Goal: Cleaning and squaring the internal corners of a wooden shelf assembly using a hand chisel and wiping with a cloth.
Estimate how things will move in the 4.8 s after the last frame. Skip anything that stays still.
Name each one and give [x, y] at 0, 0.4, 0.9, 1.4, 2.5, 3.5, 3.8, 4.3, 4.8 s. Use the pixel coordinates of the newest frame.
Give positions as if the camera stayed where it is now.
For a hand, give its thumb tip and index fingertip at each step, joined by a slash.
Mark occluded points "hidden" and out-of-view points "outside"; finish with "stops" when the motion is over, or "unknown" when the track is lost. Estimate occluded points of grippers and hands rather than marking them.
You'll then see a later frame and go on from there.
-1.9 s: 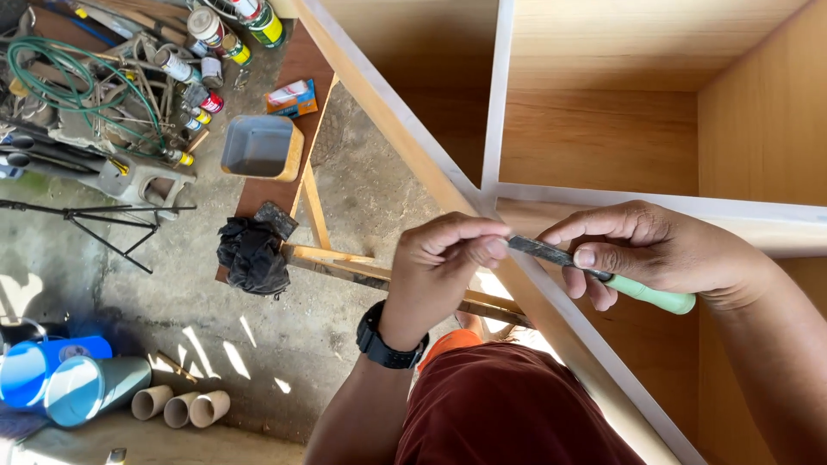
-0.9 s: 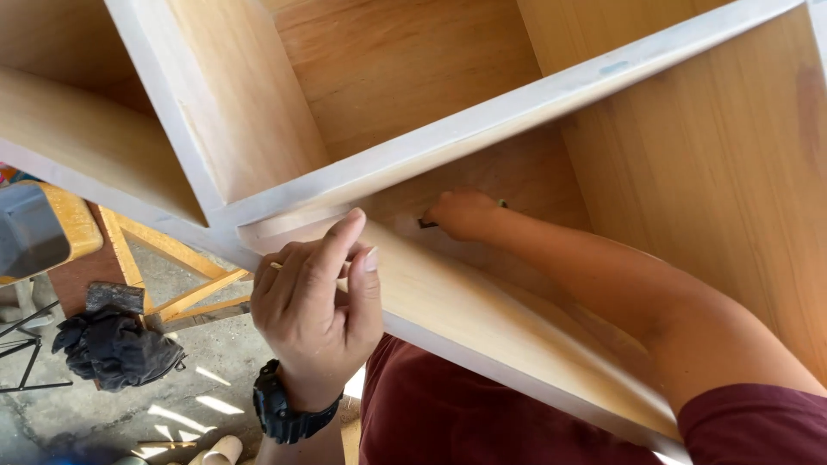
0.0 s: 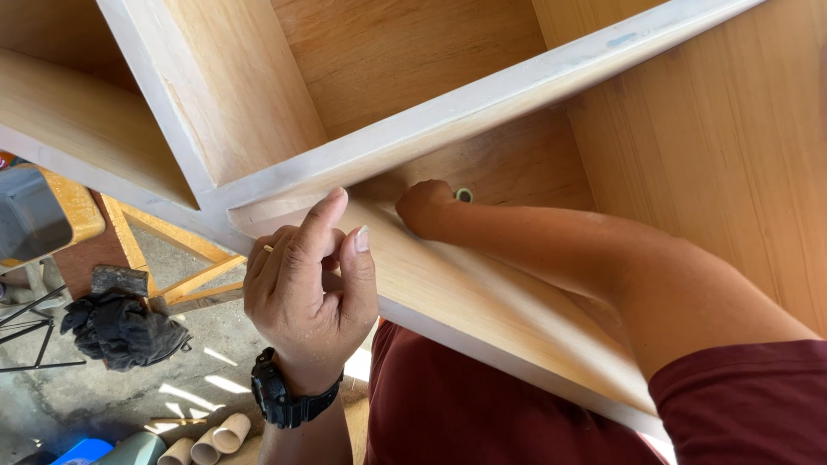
chisel with green handle: [446, 199] [511, 189] [478, 222] [406, 257] [448, 201] [478, 206] [496, 204] [528, 198] [424, 272]
left hand: [352, 231]/[335, 196] [349, 231]/[320, 198] [285, 282]/[290, 236] [238, 322]/[234, 305] [326, 255]/[331, 226] [334, 248]/[313, 225] [336, 244]/[311, 222] [317, 264]/[305, 231] [270, 331]/[238, 329]
right hand: [423, 217]/[419, 217] [499, 199]/[495, 206] [437, 217]/[411, 229] [378, 244]/[336, 248] [445, 205]/[432, 220] [479, 215]/[467, 227] [489, 215]/[478, 222] [489, 196]/[474, 201] [377, 256]/[335, 264]

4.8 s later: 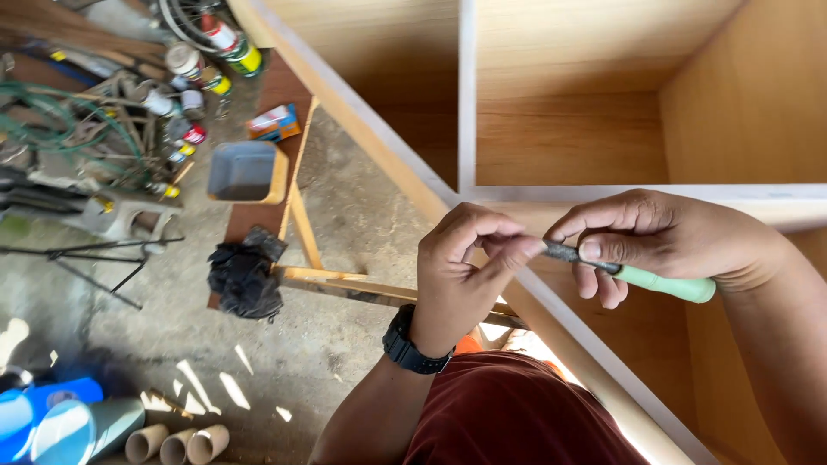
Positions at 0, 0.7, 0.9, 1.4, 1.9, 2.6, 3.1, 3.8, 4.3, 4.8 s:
chisel with green handle: [618, 270] [635, 279] [611, 271] [553, 285] [581, 287] [651, 292] [603, 268] [618, 289] [555, 298] [565, 316]
left hand: [540, 246]/[524, 236] [400, 237]/[395, 200] [451, 211]/[434, 187] [553, 228]/[558, 211] [543, 224]/[552, 212] [538, 218]/[555, 200] [517, 240]/[514, 233] [509, 232]/[510, 221] [573, 243]/[577, 224] [566, 240]/[569, 226]
right hand: [587, 248]/[546, 247] [648, 279]/[613, 279] [625, 276]/[593, 272] [570, 293]/[538, 292] [588, 327]/[581, 334] [625, 276]/[599, 285] [580, 256]/[545, 245] [611, 275]/[575, 267] [574, 311]/[551, 310] [580, 333]/[563, 331]

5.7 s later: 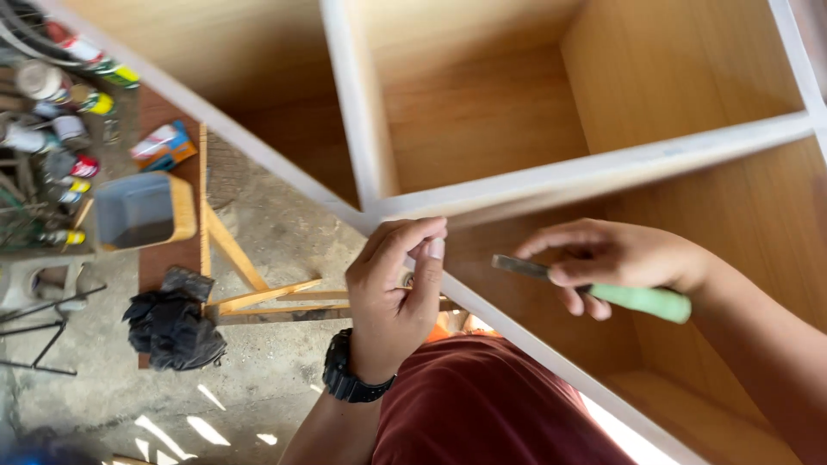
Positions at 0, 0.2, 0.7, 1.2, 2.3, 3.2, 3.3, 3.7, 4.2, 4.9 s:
chisel with green handle: [589, 287] [577, 283] [475, 274] [588, 258] [498, 282] [594, 269] [601, 277] [531, 276] [502, 264] [555, 278]
left hand: [430, 242]/[443, 225] [433, 261]/[432, 233] [346, 263]/[355, 245] [331, 240]/[322, 222] [476, 239]/[478, 215] [460, 234]/[471, 208] [456, 237]/[470, 216] [421, 263]/[423, 252] [352, 272]/[351, 274] [515, 221]/[514, 199]
right hand: [555, 276]/[517, 261] [542, 271]/[499, 250] [435, 259]/[396, 249] [558, 246]/[524, 254] [522, 295]/[501, 294] [567, 248]/[537, 250] [577, 255]/[540, 247] [501, 253]/[462, 252] [481, 243]/[445, 234] [548, 268]/[515, 265]

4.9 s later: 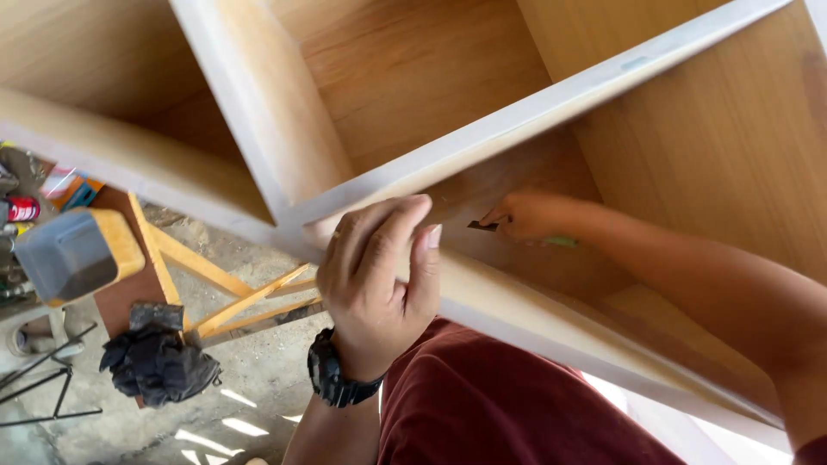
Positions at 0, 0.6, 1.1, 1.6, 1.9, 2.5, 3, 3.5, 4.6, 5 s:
chisel with green handle: [522, 234] [468, 243] [489, 255] [525, 259] [541, 233] [432, 279] [468, 225] [539, 207] [486, 248] [515, 261]
left hand: [430, 227]/[422, 202] [435, 213]/[427, 194] [429, 210]/[424, 196] [428, 213]/[421, 196] [408, 238]/[406, 215] [278, 319]/[281, 290] [259, 296]/[266, 340] [452, 219]/[449, 202] [443, 201]/[438, 190] [443, 200]/[439, 191]
right hand: [512, 226]/[479, 228] [496, 252]/[474, 257] [511, 264]/[503, 273] [549, 264]/[537, 277] [507, 231]/[486, 230] [388, 276]/[342, 270] [438, 216]/[399, 206] [511, 200]/[482, 204] [513, 259]/[503, 268] [522, 269]/[533, 277]

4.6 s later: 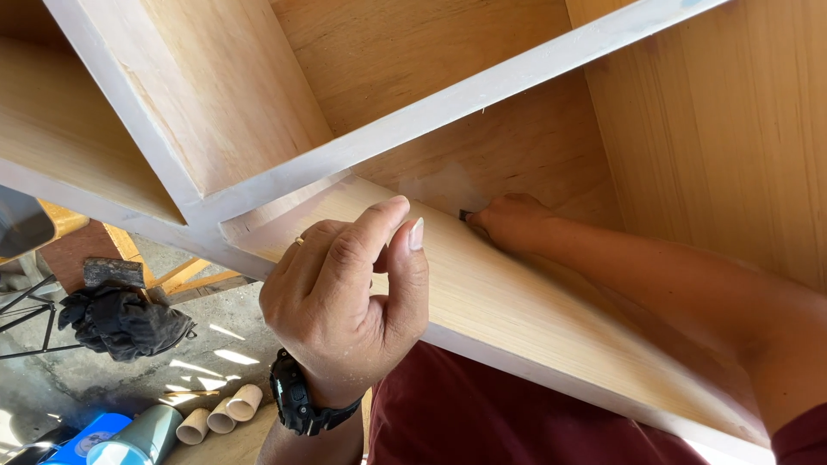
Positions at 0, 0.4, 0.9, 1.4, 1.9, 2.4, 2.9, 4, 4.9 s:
chisel with green handle: [470, 216] [500, 231] [532, 225] [498, 287] [383, 297] [545, 207] [496, 190] hidden [484, 287]
left hand: [402, 221]/[396, 204] [400, 222]/[396, 207] [373, 280]/[366, 262] outside/[214, 406] [142, 391]/[169, 369] [232, 336]/[183, 292] [422, 217]/[416, 192] [418, 205]/[409, 182] [267, 388]/[259, 381]
right hand: [498, 230]/[487, 237] [507, 240]/[518, 248] [491, 226]/[472, 206] [457, 273]/[392, 247] [338, 279]/[282, 265] [514, 202]/[469, 186] [498, 196]/[479, 192] [508, 233]/[513, 229] [433, 280]/[374, 245]

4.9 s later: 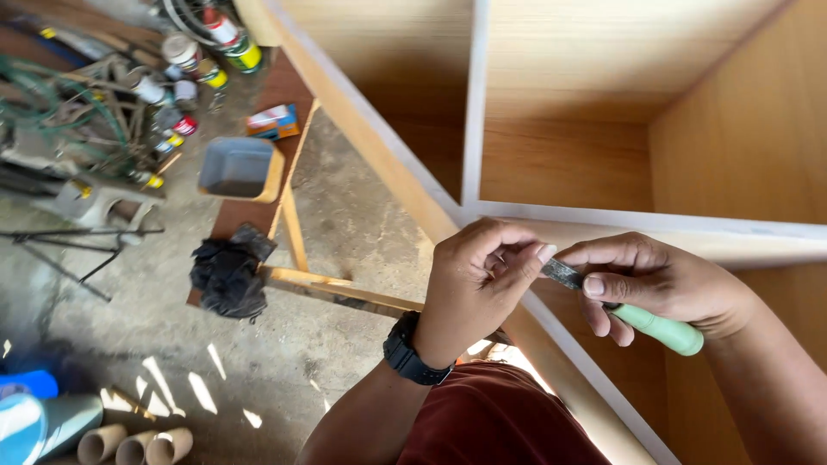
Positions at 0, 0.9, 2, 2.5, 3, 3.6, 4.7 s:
chisel with green handle: [618, 307] [621, 311] [506, 287] [531, 312] [556, 338] [648, 305] [664, 302]
left hand: [547, 252]/[543, 249] [566, 257]/[570, 249] [597, 244]/[595, 236] [592, 244]/[591, 231] [585, 242]/[584, 231] [549, 232]/[561, 220] [456, 272]/[446, 247]
right hand: [590, 288]/[549, 263] [600, 300]/[570, 293] [523, 298]/[503, 296] [532, 322]/[524, 323] [567, 355]/[559, 357] [623, 291]/[585, 281] [642, 294]/[606, 276]

